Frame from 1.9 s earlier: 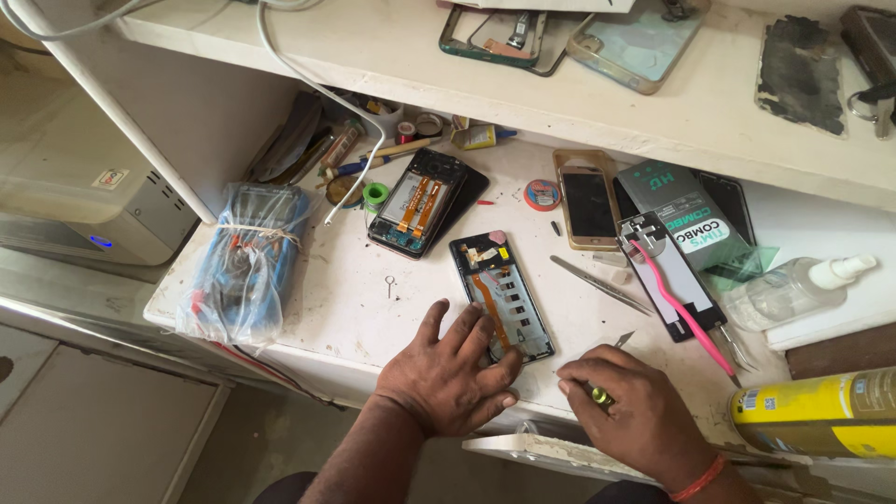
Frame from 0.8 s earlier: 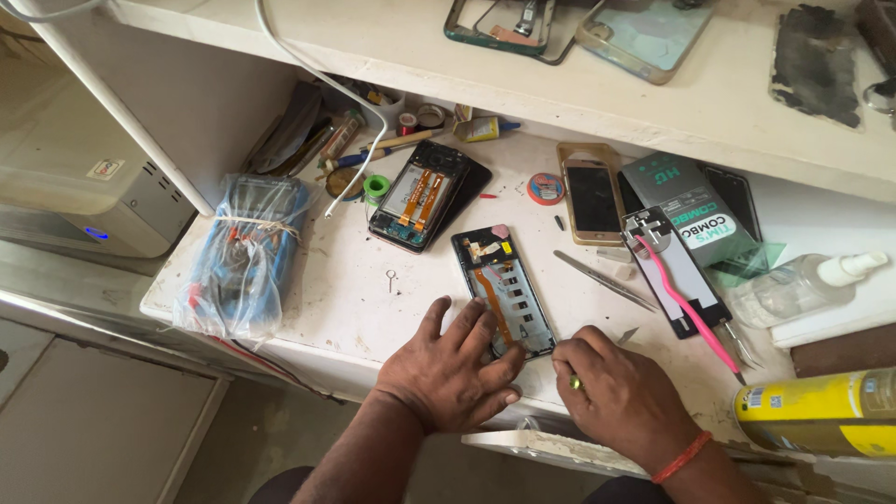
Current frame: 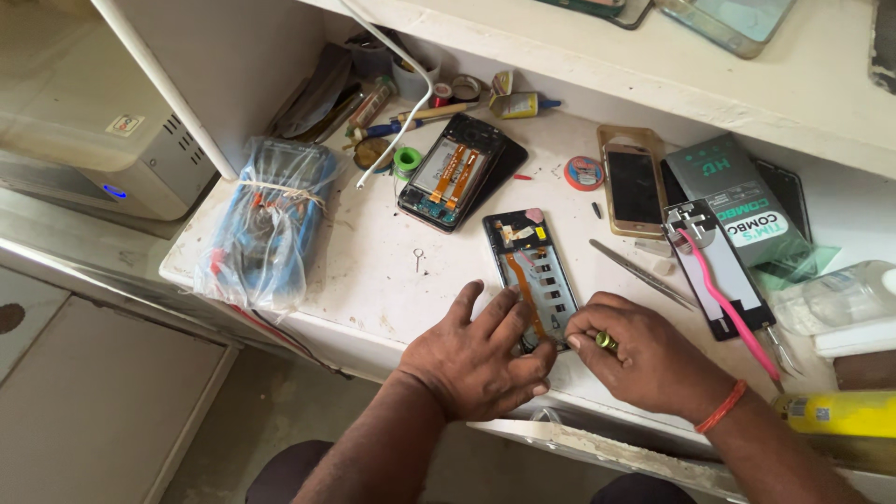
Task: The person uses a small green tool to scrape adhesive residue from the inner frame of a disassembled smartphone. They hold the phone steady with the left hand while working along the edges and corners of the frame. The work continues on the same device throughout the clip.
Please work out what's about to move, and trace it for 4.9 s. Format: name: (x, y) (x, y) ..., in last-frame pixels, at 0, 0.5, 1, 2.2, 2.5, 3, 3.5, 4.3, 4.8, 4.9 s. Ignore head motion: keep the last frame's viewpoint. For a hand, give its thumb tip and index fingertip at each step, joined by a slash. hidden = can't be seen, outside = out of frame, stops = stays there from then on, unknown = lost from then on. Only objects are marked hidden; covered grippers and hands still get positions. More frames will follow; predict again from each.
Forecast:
small green screwdriver: (602, 340) (602, 336) (604, 334) (606, 302) (607, 312) (584, 323) (594, 328) (603, 329) (601, 320) (601, 320)
right hand: (573, 343)/(575, 339) (578, 344)/(572, 334) (577, 344)/(569, 333) (573, 325)/(571, 322) (573, 334)/(572, 332) (571, 337)/(575, 334) (573, 334)/(577, 331) (575, 340)/(569, 329) stops

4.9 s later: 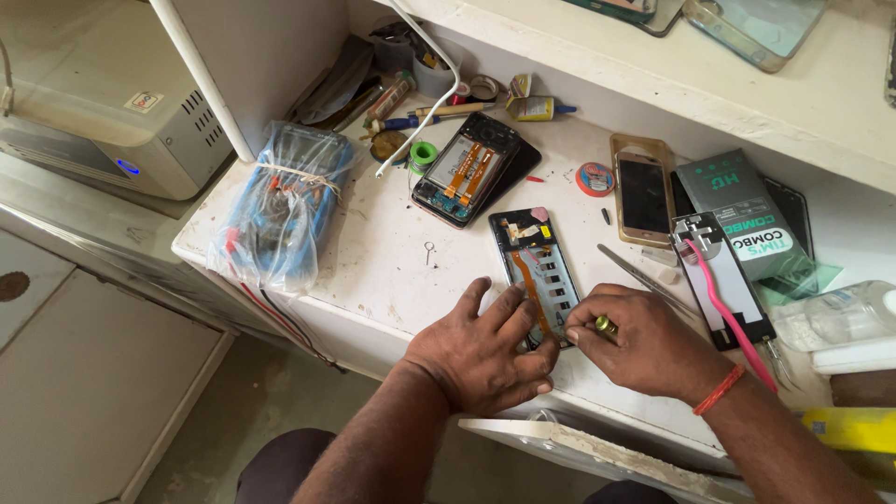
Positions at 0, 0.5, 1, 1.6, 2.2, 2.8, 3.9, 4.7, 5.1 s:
small green screwdriver: (602, 325) (604, 315) (681, 326) (686, 315) (640, 309) (629, 314) (594, 309) stops
right hand: (571, 336)/(573, 328) (569, 331)/(570, 328) (707, 274)/(680, 291) (654, 312)/(766, 259) (622, 310)/(692, 265) (611, 317)/(669, 277) (567, 322)/(606, 276) (566, 316)/(592, 277) (586, 322)/(598, 272)

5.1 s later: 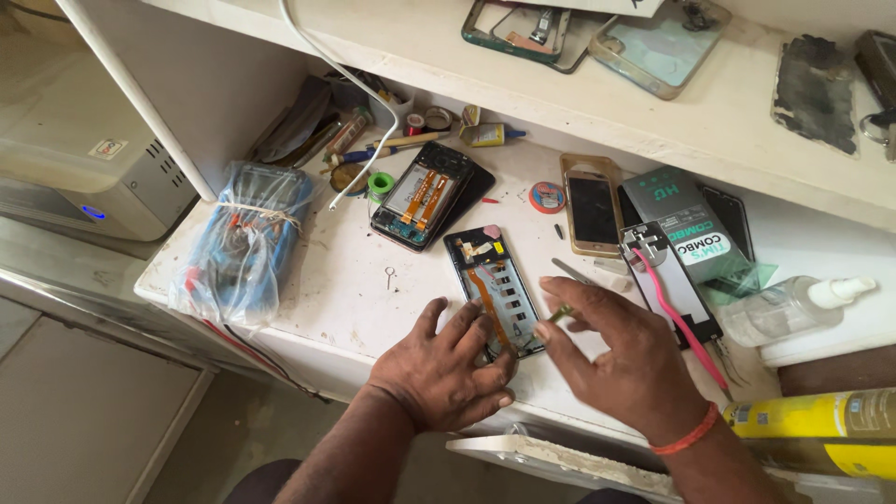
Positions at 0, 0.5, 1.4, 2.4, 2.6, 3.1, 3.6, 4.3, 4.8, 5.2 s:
small green screwdriver: (552, 321) (558, 319) (552, 320) (543, 315) (544, 313) (548, 311) (555, 316) (543, 341) (508, 358) (506, 358)
left hand: (509, 400)/(510, 354) (510, 401)/(511, 353) (509, 402)/(510, 355) (507, 398)/(509, 352) (507, 397)/(511, 354) (505, 393)/(507, 351) (507, 396)/(495, 337) (501, 377)/(474, 319) stops
right hand: (545, 334)/(550, 285) (538, 319)/(552, 284) (545, 325)/(547, 301) (531, 327)/(538, 290) (540, 318)/(537, 288) (538, 320)/(548, 289) (536, 328)/(549, 284) (549, 351)/(540, 319) (508, 365)/(498, 337) (511, 364)/(506, 350)

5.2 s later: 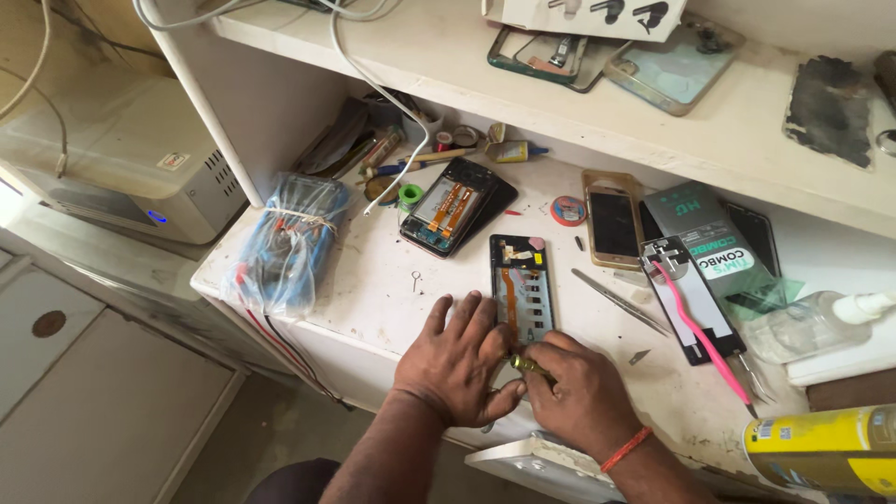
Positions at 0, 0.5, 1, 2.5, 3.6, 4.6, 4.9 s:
small green screwdriver: (525, 365) (571, 346) (547, 362) (515, 287) (570, 298) (578, 311) (578, 311)
opened phone frame with orange ribbon and pink sticker: (521, 295) (522, 299) (520, 302) (511, 315) (517, 314) stops
phone back cover with white and black lining: (690, 300) (690, 300) (690, 300) (690, 300) (690, 300) (675, 297) (686, 281)
right hand: (530, 371)/(525, 357) (545, 365)/(537, 339) (535, 382)/(528, 359) (517, 310)/(507, 295) (574, 321)/(573, 308) (686, 304)/(707, 292) (704, 282)/(712, 274)

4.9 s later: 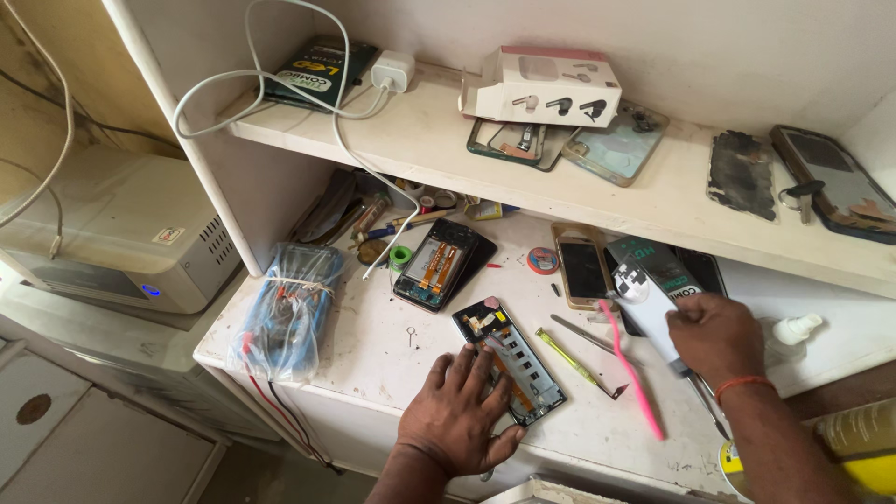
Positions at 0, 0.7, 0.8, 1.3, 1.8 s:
phone back cover with white and black lining: (654, 316) (571, 360) (575, 358) (518, 364) (514, 367)
left hand: (519, 429)/(501, 375) (516, 428)/(496, 386) (516, 429)/(499, 389) (467, 362)/(446, 322) (469, 337)/(462, 341)
right hand: (669, 316)/(675, 308) (595, 373)/(593, 361) (596, 373)/(597, 362) (540, 366)/(536, 343) (526, 392)/(527, 373)

